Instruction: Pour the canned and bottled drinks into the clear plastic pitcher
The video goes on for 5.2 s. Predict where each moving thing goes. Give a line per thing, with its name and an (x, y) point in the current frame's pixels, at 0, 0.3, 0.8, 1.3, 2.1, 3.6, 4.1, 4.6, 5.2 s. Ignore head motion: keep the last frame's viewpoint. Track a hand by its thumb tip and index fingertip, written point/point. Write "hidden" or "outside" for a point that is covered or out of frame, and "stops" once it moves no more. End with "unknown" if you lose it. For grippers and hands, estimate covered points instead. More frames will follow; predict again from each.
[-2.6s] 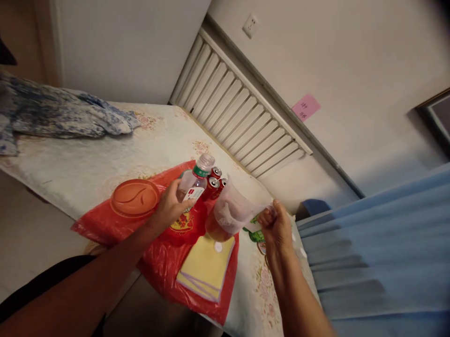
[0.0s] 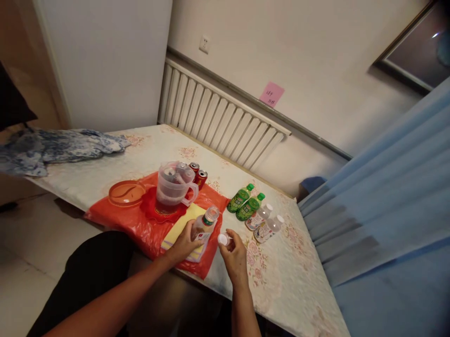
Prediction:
clear bottle with white label and green neck band: (203, 227) (204, 228) (203, 227) (204, 227) (204, 227) (205, 226) (204, 225) (203, 224) (227, 224)
white bottle cap: (223, 240) (228, 223) (223, 213) (214, 212) (213, 212) (213, 212) (213, 211) (213, 210) (242, 210)
right hand: (221, 242)/(224, 230) (227, 227)/(229, 212) (221, 217)/(222, 203) (215, 215)/(207, 207) (215, 216)/(205, 209) (212, 217)/(210, 205) (207, 218)/(213, 202) (198, 238)/(202, 221) (221, 231)/(228, 221)

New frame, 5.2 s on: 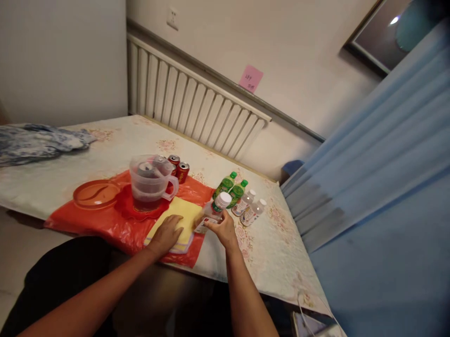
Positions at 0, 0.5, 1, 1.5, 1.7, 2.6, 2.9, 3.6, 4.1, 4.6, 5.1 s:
clear bottle with white label and green neck band: (210, 214) (264, 226) (269, 224) (265, 222) stops
white bottle cap: (225, 198) (282, 215) (285, 215) (280, 212) stops
left hand: (181, 227)/(184, 219) (180, 225)/(181, 228) stops
right hand: (204, 222)/(212, 211) (257, 229)/(264, 226) (263, 224)/(269, 227) (256, 228)/(261, 228) (253, 232)/(257, 230) stops

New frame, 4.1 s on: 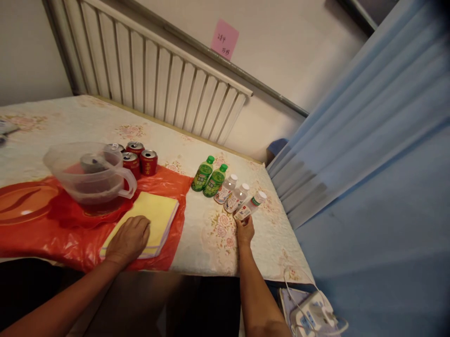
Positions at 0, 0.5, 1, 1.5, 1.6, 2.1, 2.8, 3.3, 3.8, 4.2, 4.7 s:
left hand: (149, 226)/(150, 226) (149, 226)/(150, 227) (149, 226)/(150, 226) (149, 226)/(149, 226) (149, 226)/(149, 226) (149, 226)/(150, 226) (146, 227)/(149, 230) (145, 227)/(149, 229) (151, 217)/(155, 217) (150, 222)/(155, 221) (147, 220)/(150, 218)
right hand: (238, 219)/(243, 216) (238, 219)/(243, 216) (238, 219)/(243, 216) (238, 219)/(243, 216) (238, 219)/(243, 216) (238, 219)/(243, 216) (239, 221)/(247, 219) (225, 235)/(227, 234) (220, 236)/(223, 234) (193, 205)/(197, 202) (141, 165)/(146, 151)

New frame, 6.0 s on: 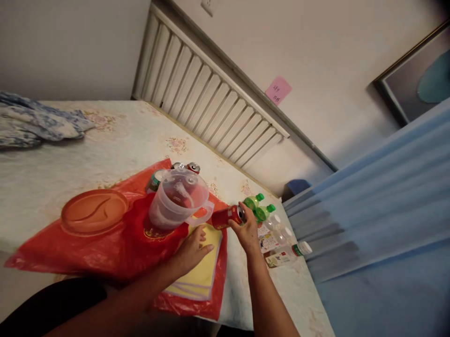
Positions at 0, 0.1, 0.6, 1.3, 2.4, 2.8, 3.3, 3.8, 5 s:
clear plastic pitcher: (177, 200) (177, 200) (177, 200) (177, 200) (177, 200) (177, 200) (176, 200) (213, 188) hidden
red drink can: (228, 217) (228, 226) (219, 241) (219, 242) (213, 248) (205, 257) (200, 260) (197, 245) hidden
left hand: (210, 245)/(207, 227) (212, 248)/(208, 223) (214, 258)/(218, 236) (213, 261)/(219, 237) (209, 267)/(215, 243) (192, 282)/(205, 253) (183, 288)/(199, 255) (182, 272)/(201, 235) unknown
right hand: (230, 220)/(237, 202) (232, 229)/(238, 210) (219, 248)/(231, 222) (217, 250)/(232, 226) (226, 246)/(231, 226) (224, 213)/(216, 210) (208, 196)/(208, 213) (251, 179)/(255, 196) unknown

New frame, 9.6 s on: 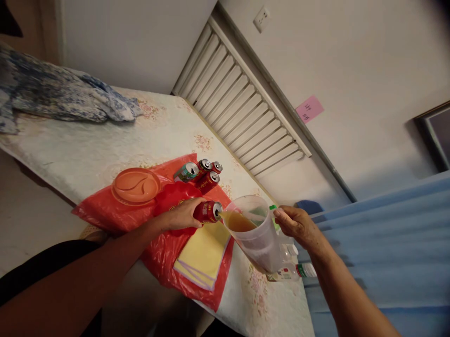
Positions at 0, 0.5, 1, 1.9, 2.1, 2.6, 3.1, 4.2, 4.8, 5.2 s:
clear plastic pitcher: (254, 233) (254, 233) (247, 232) (240, 217) (236, 217) (236, 224) (240, 229) stops
red drink can: (207, 212) (208, 212) (208, 212) (201, 191) (202, 191) (202, 193) (203, 199) (205, 201) (205, 204) (202, 220)
left hand: (200, 225)/(209, 207) (200, 225)/(209, 207) (201, 225)/(209, 206) (201, 205)/(201, 187) (201, 205)/(201, 190) (200, 208)/(201, 189) (202, 213)/(202, 195) (202, 214)/(205, 197) (202, 217)/(205, 199) (201, 238)/(203, 209)
right hand: (272, 210)/(282, 226) (271, 210)/(281, 226) (274, 214)/(280, 231) (279, 209)/(279, 224) (276, 213)/(275, 228) (268, 230)/(263, 246) (271, 243)/(263, 255) (275, 242)/(261, 240) (269, 260)/(260, 256) (249, 266)/(243, 264)

